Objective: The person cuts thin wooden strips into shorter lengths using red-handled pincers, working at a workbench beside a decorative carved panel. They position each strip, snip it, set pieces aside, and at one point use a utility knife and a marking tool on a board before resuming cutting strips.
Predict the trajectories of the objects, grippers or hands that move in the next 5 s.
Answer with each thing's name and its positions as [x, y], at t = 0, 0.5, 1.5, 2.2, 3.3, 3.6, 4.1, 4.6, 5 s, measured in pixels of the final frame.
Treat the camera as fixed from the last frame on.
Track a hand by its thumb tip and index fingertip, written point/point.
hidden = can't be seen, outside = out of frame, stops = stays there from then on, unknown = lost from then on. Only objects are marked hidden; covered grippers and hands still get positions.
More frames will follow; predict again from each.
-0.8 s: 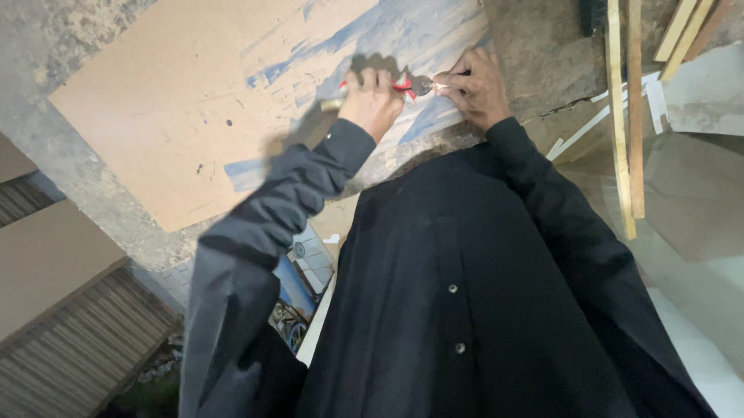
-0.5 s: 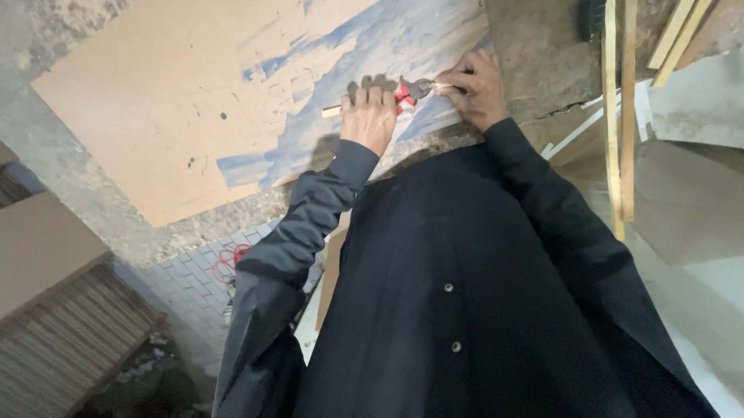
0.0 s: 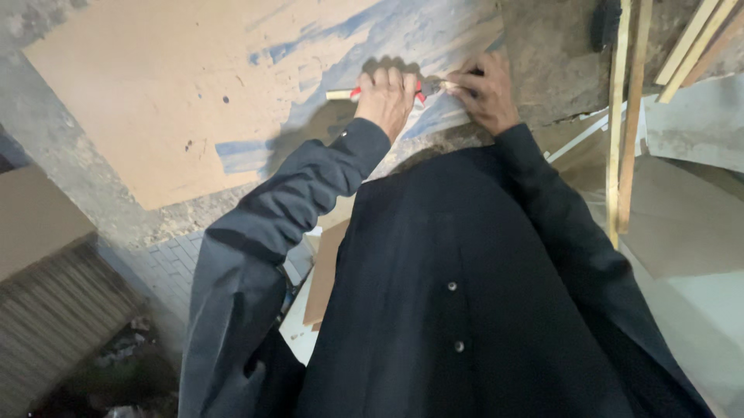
red-handled pincers: [416, 89] [419, 107] [394, 90] [415, 73] [412, 90] [419, 103] stops
left hand: [399, 94]/[399, 82] [410, 137]/[402, 103] [381, 109]/[380, 90] [398, 84]/[398, 72] [399, 107]/[397, 79] [410, 124]/[400, 106] stops

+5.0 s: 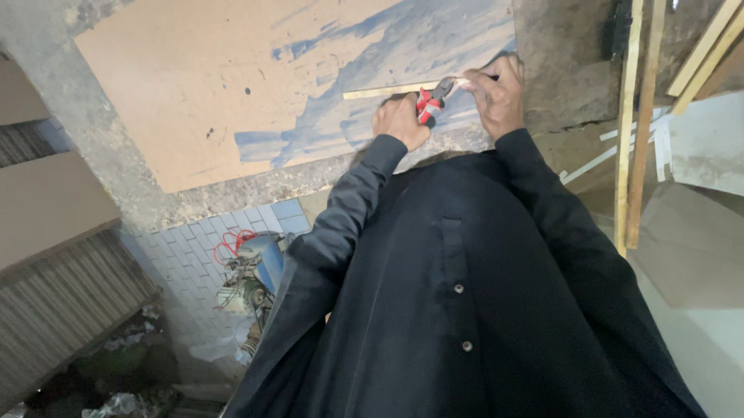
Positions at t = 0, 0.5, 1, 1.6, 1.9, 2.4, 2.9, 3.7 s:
red-handled pincers: [430, 103] [426, 84] [428, 76] [427, 92] [409, 91] [409, 80] [419, 75] [420, 88]
short thin wooden strip: [408, 88] [409, 83] [407, 85] [405, 73] stops
left hand: [423, 123]/[415, 107] [404, 102]/[408, 71] [406, 77]/[412, 57] [437, 111]/[429, 99] [419, 122]/[403, 87] [394, 99]/[395, 89] [397, 83]/[403, 75] [401, 102]/[406, 79]

